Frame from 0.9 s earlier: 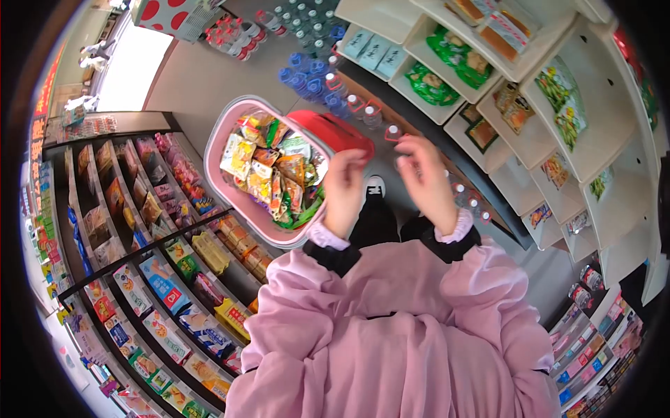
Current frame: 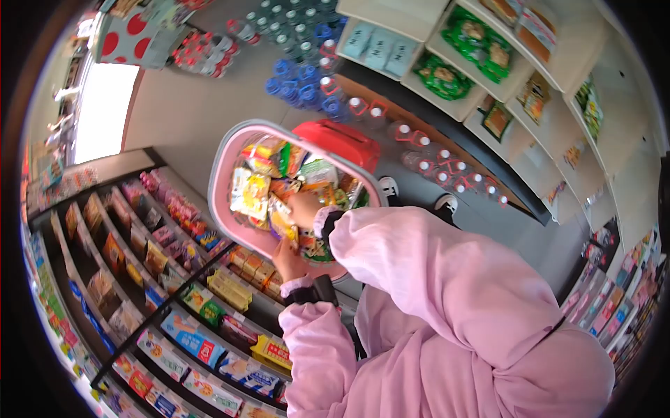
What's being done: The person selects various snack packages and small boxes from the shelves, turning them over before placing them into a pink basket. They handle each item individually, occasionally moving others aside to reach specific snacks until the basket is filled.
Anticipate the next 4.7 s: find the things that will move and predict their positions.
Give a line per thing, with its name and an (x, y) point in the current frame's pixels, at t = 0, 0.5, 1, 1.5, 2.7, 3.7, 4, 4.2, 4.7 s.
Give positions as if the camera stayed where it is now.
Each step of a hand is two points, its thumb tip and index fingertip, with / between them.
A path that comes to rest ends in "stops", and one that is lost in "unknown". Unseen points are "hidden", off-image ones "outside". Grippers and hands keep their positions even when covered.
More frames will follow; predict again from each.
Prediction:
yellow and silver snack packet: (283, 222) (383, 215) (541, 211) (543, 206) (527, 160) stops
yellow and silver snack packet: (249, 194) (249, 194) (249, 194) (249, 194) (249, 194) (253, 191) (277, 204) (355, 194) (525, 191)
left hand: (287, 235)/(294, 236) (355, 238)/(358, 236) (518, 215)/(517, 211) (532, 206)/(529, 209) (484, 194)/(483, 183) (255, 218)/(256, 213) (277, 242)/(267, 230) (332, 230)/(321, 211) (512, 195)/(509, 194)
right hand: (290, 213)/(294, 211) (401, 230)/(399, 217) (540, 230)/(535, 223) (548, 222)/(542, 219) (492, 200)/(486, 197) (270, 207)/(267, 196) (300, 216)/(299, 218) (388, 217)/(382, 222) (532, 210)/(527, 206)

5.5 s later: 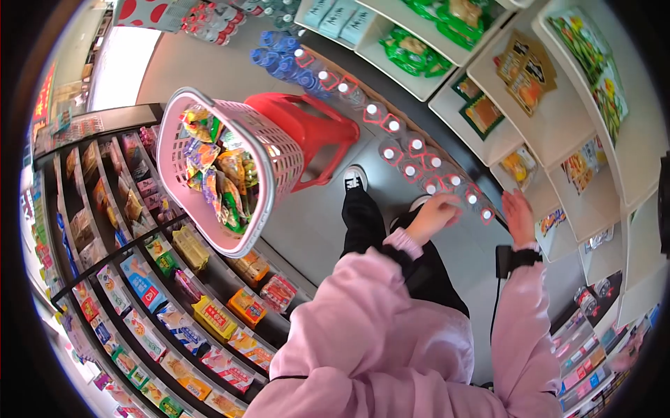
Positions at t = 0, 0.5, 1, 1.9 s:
red and yellow snack bag: (197, 121) (197, 121) (196, 117) (128, 180)
left hand: (455, 209)/(459, 200) (198, 160)/(202, 151) (196, 127)/(187, 115) (130, 202)/(101, 191)
right hand: (516, 196)/(513, 190) (265, 181)/(260, 168) (186, 134)/(192, 131) (130, 242)/(128, 216)

